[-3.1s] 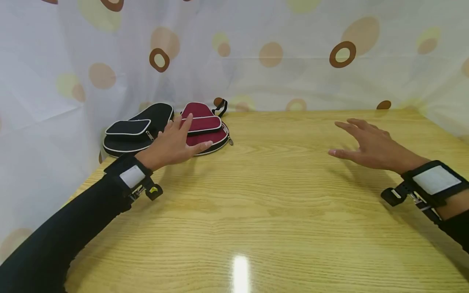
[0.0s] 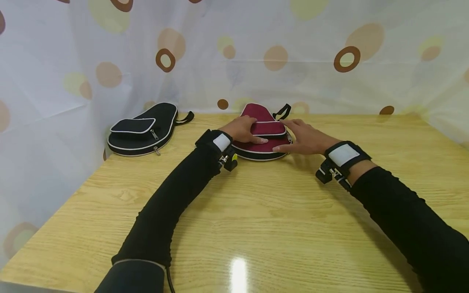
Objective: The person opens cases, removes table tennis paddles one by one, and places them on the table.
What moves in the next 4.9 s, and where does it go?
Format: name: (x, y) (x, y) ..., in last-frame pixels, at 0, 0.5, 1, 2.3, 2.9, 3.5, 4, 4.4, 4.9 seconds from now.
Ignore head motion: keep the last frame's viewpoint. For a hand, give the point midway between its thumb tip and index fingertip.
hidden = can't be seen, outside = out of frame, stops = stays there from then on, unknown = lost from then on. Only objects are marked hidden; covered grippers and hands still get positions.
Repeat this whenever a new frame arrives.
red table tennis paddle case: (261, 132) (267, 132) (271, 132) (271, 132) (275, 133) (279, 134) (281, 136) (285, 138) (286, 138)
left hand: (265, 131) (272, 131) (276, 131) (265, 135) (263, 134) (261, 134) (259, 132) (257, 138) (261, 144)
right hand: (281, 135) (280, 135) (281, 136) (283, 133) (283, 136) (279, 139) (276, 143) stops

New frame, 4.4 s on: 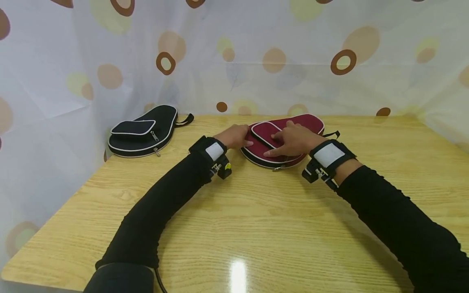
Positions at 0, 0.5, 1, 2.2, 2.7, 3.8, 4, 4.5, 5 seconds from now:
left hand: (256, 139) (259, 145) (262, 149) (258, 139) (257, 139) (257, 161) (254, 162) (251, 163) (250, 162)
right hand: (273, 146) (273, 146) (274, 148) (271, 153) (269, 153) (266, 135) (266, 135) (264, 138) (265, 142)

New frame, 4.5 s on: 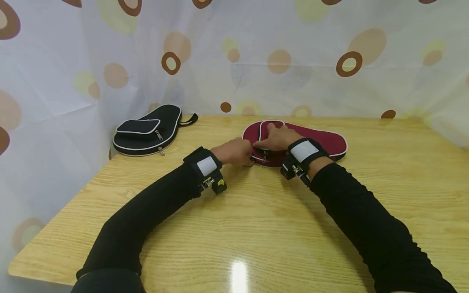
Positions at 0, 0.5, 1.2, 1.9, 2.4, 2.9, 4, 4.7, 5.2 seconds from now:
right hand: (268, 139) (268, 143) (269, 144) (269, 144) (271, 145) (272, 146) (273, 148) (275, 149) (278, 149)

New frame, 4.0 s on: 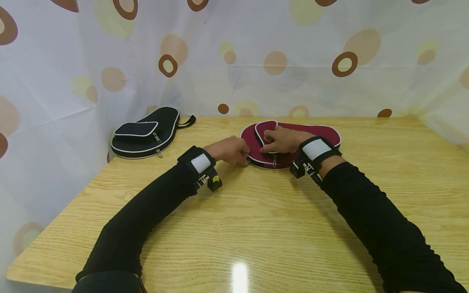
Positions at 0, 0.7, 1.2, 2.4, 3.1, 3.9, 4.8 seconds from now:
red table tennis paddle case: (288, 143) (287, 144) (286, 144) (284, 143) (282, 142) (279, 141) (277, 140)
right hand: (271, 148) (272, 150) (275, 150) (269, 147) (272, 145) (280, 144) (283, 142)

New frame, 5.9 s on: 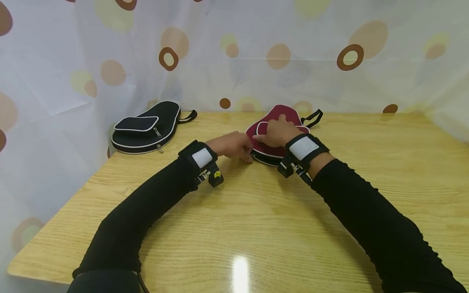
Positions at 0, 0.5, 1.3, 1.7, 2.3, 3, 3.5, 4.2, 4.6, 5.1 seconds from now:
right hand: (268, 135) (267, 139) (269, 133) (270, 136) (276, 142) (283, 144) (288, 143) (277, 131) (276, 144) (274, 136)

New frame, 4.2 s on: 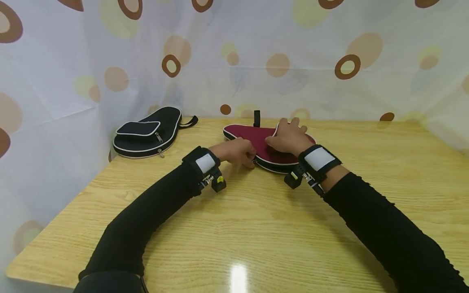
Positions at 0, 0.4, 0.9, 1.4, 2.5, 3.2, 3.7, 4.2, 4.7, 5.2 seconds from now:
right hand: (277, 137) (275, 149) (273, 142) (273, 145) (282, 147) (286, 146) (289, 144) (292, 142) stops

